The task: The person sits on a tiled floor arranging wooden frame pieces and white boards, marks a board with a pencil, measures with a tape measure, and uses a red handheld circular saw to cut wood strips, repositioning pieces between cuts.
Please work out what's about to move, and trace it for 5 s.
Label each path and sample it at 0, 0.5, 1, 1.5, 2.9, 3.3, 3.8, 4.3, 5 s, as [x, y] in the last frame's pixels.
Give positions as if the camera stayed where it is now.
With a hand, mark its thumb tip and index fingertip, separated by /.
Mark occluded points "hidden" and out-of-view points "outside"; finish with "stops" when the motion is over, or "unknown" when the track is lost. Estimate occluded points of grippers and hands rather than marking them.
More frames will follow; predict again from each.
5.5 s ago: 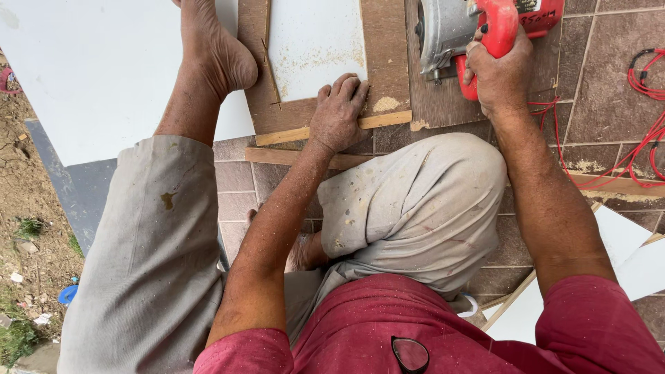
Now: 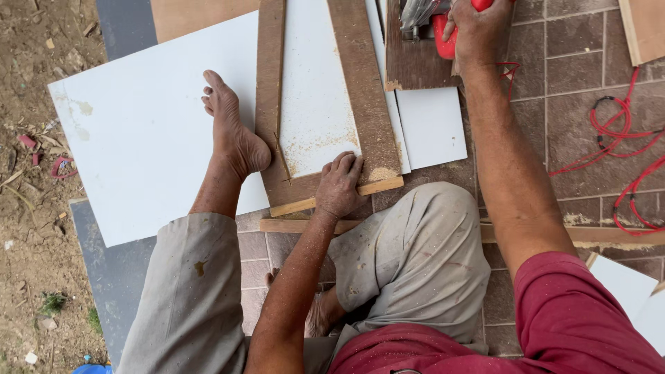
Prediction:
red circular saw with plywood base: [431, 26] outside [643, 181] [637, 169] [648, 179] stops
narrow white board: [430, 125] [430, 125] [430, 125] [430, 125] [430, 125] [430, 125] [430, 125] [430, 125] [455, 131]
left hand: [367, 194]/[359, 156] [361, 188]/[355, 151] [364, 190]/[358, 149] [362, 192]/[355, 152] [350, 190]/[342, 143] [325, 190]/[312, 154] [324, 205]/[311, 165] [348, 200]/[331, 154] [366, 193]/[349, 157]
right hand: [482, 1]/outside outside [632, 210]/[623, 201] [626, 193]/[609, 187] [470, 243]/[476, 233] [477, 271]/[481, 263] [534, 296]/[541, 287] [460, 194]/[469, 174] [462, 146]/[478, 103]

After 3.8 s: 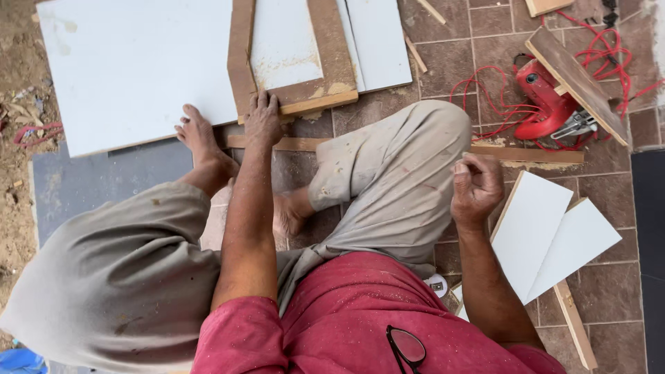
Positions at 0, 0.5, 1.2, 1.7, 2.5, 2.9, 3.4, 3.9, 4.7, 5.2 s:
narrow white board: [376, 42] [376, 42] [400, 64] [390, 61] [395, 72] [404, 110] [561, 197] [541, 268] stops
narrow white board: [569, 247] [569, 247] [569, 247] [569, 247] [569, 247] [569, 247] [569, 247] [569, 247] [586, 263] [591, 270]
short light wooden strip: [574, 324] [574, 324] [574, 324] [574, 324] [574, 324] [574, 324] [574, 324] [574, 324] [574, 328] [537, 328]
left hand: [287, 131]/[276, 89] [309, 127]/[294, 82] [327, 127]/[312, 91] [323, 130]/[310, 93] [372, 117]/[369, 114] [378, 144]/[375, 130] [436, 238]/[453, 199] [421, 222]/[434, 199] [417, 214]/[428, 199] [417, 215]/[428, 199]
right hand: [458, 165]/[463, 157] [403, 110]/[410, 93] [409, 89]/[420, 50] [378, 88]/[410, 42] [431, 133]/[390, 121] [418, 177]/[383, 164] [569, 231]/[544, 210] [562, 282]/[551, 287] [488, 253]/[551, 255] [497, 255]/[563, 262]

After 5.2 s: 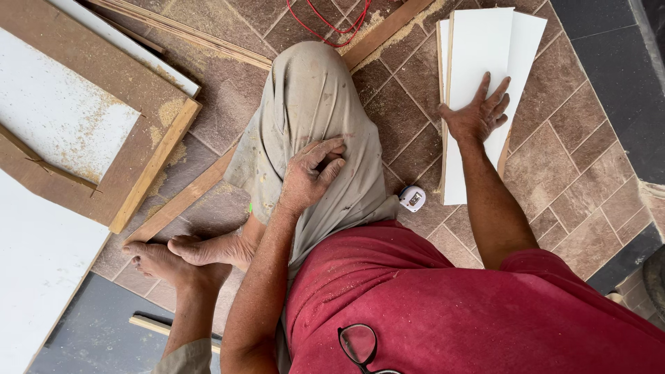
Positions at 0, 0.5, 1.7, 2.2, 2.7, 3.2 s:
narrow white board: [476, 104] [519, 102] hidden [503, 122] hidden hidden
narrow white board: [444, 83] [490, 80] hidden [465, 193] hidden hidden
large white board: [36, 239] [36, 239] [36, 239] [36, 239] [36, 239] outside
brown wooden frame jig: [78, 114] [78, 114] [78, 114] [78, 114] [78, 114] [107, 137]
left hand: [344, 163]/[343, 140] [342, 161]/[342, 142] [361, 143]/[360, 119] [222, 125]/[202, 110] [112, 183]/[78, 181] [54, 285]/[48, 301]
right hand: [439, 110]/[495, 73] [480, 97]/[547, 79] unknown

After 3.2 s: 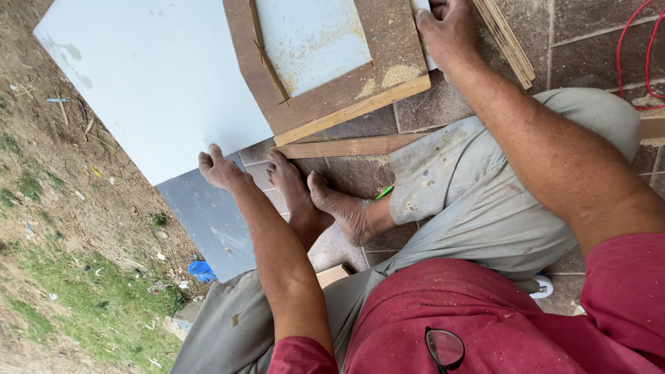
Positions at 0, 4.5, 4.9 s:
large white board: [192, 68] [382, 99] [382, 99]
brown wooden frame jig: [322, 57] [285, 91] [285, 91]
white and blue tape measure: [540, 287] [540, 287] [517, 269]
left hand: [209, 143]/[199, 148] [307, 113]/[278, 77] [352, 108]/[336, 81]
right hand: [422, 12]/[427, 8] [650, 181]/outside [500, 269]/[507, 247]

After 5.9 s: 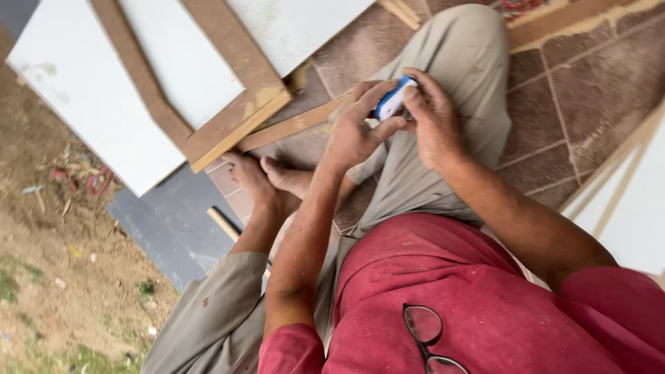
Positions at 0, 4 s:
white and blue tape measure: [394, 99] [291, 61]
left hand: [404, 124]/[392, 83] [306, 64]/[280, 41]
right hand: [410, 89]/[402, 71] [318, 28]/[320, 28]

